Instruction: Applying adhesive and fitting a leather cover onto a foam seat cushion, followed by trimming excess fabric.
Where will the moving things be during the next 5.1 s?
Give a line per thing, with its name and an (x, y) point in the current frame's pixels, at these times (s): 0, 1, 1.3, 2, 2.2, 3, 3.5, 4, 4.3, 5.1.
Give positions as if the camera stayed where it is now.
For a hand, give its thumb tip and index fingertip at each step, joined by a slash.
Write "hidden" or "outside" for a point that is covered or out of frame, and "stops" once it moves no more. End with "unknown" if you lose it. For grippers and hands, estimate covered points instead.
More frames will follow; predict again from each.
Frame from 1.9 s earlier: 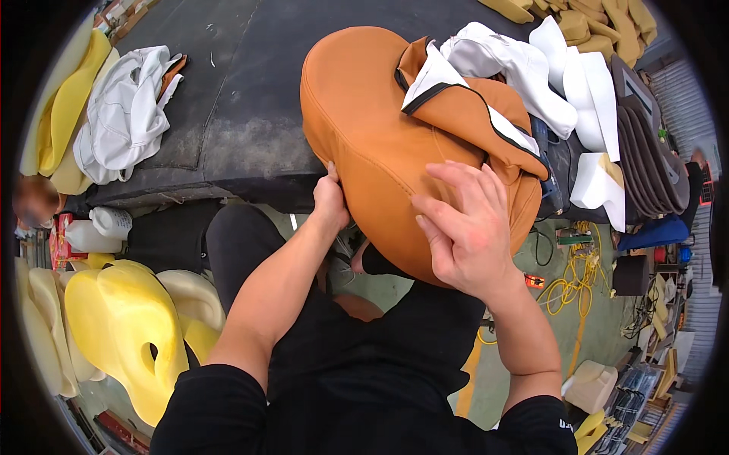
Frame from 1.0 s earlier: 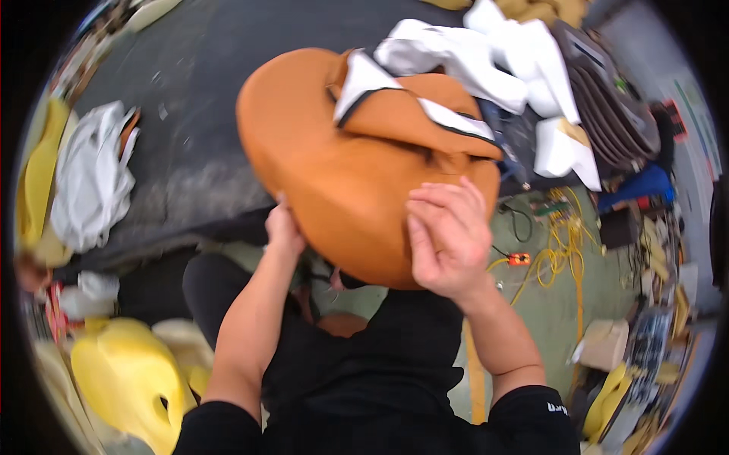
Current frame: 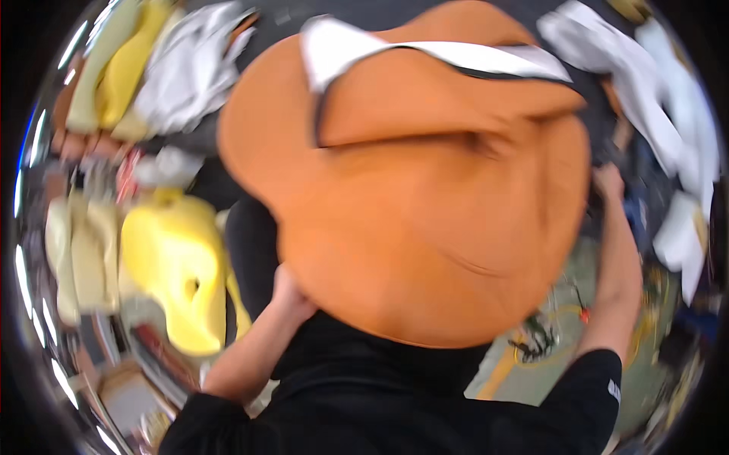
orange leather-covered seat cushion: (416, 176) (333, 192) (332, 198) (322, 197) stops
large black-handled scissors: hidden (611, 369) (547, 379) (543, 369) (545, 366) (550, 360) (551, 369) (547, 366) stops
left hand: (304, 250)/(321, 244) (355, 278)/(351, 263) (363, 273)/(355, 266) (360, 282)/(352, 278) (361, 282)/(353, 278) (359, 280)/(353, 277) (345, 282)/(353, 280) stops
right hand: (595, 169)/(602, 170) (550, 446)/(632, 384) (524, 452)/(571, 414) (544, 441)/(567, 408) (544, 440)/(571, 403) (543, 443)/(578, 394) outside/(581, 400) outside/(575, 399) outside/(579, 397) outside/(573, 403)

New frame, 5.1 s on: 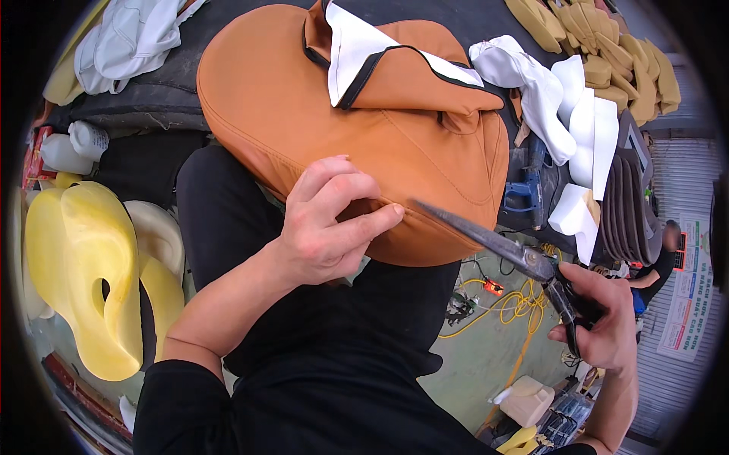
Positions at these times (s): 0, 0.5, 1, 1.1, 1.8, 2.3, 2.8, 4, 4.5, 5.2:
large black-handled scissors: (531, 260) (532, 265) (534, 268) (534, 267) (538, 277) (538, 290) (541, 288) (547, 284) (554, 281) (561, 271)
left hand: (362, 225)/(394, 210) (373, 219)/(395, 213) (368, 222)/(396, 214) (367, 224)/(396, 214) (364, 226)/(395, 216) (364, 224)/(394, 216) (377, 221)/(393, 211) (374, 223)/(390, 210) (373, 225)/(390, 212) (371, 150)/(366, 142)
right hand: (555, 331)/(564, 267) (553, 335)/(564, 272) (559, 341)/(567, 275) (562, 341)/(570, 273) (562, 363)/(576, 286) (554, 377)/(568, 294) (558, 376)/(572, 292) (573, 381)/(604, 281) (577, 385)/(604, 283) (556, 334)/(567, 275)

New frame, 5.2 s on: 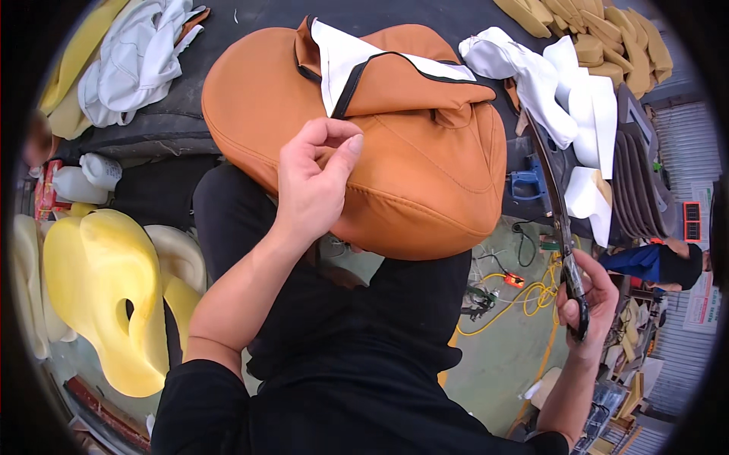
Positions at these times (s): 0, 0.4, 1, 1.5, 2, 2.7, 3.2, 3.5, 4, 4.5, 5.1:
orange leather-covered seat cushion: (367, 139) (367, 139) (370, 145) (345, 153) (338, 150) (345, 151) (346, 151) (336, 155) stops
large black-handled scissors: (566, 245) (522, 239) (470, 169) (378, 191) (369, 198) (378, 195) (381, 194) (442, 203) (468, 216) (466, 204) (458, 200)
left hand: (365, 151)/(361, 145) (370, 170)/(364, 151) (363, 208)/(303, 164) (279, 241)/(243, 186) (273, 246)/(246, 193) (288, 248)/(254, 191) (289, 248)/(256, 190) (294, 230)/(259, 187) (300, 231)/(266, 186) unknown
right hand: (568, 306)/(575, 249) (511, 296)/(536, 247) (479, 233)/(486, 173) (405, 280)/(408, 204) (396, 284)/(399, 209) (401, 279)/(406, 206) (407, 277)/(412, 206) (490, 270)/(482, 206) (553, 272)/(509, 218) (576, 259)/(516, 198) (586, 257)/(513, 190)

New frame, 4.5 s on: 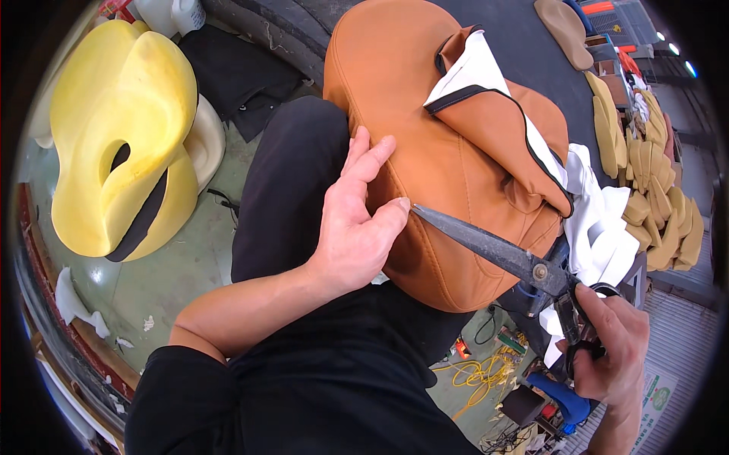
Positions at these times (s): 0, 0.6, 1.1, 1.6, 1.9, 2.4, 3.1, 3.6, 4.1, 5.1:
large black-handled scissors: (540, 273) (544, 267) (540, 270) (553, 277) (567, 250) (561, 231) (554, 253) (557, 251) (559, 253) (553, 275)
right hand: (584, 352)/(583, 290) (598, 351)/(591, 284) (592, 356)/(592, 289) (592, 363)/(598, 297) (608, 333)/(611, 263) (613, 312)/(606, 240) (604, 326)/(599, 257) (610, 328)/(604, 254) (609, 331)/(604, 259) (545, 340)/(578, 293)

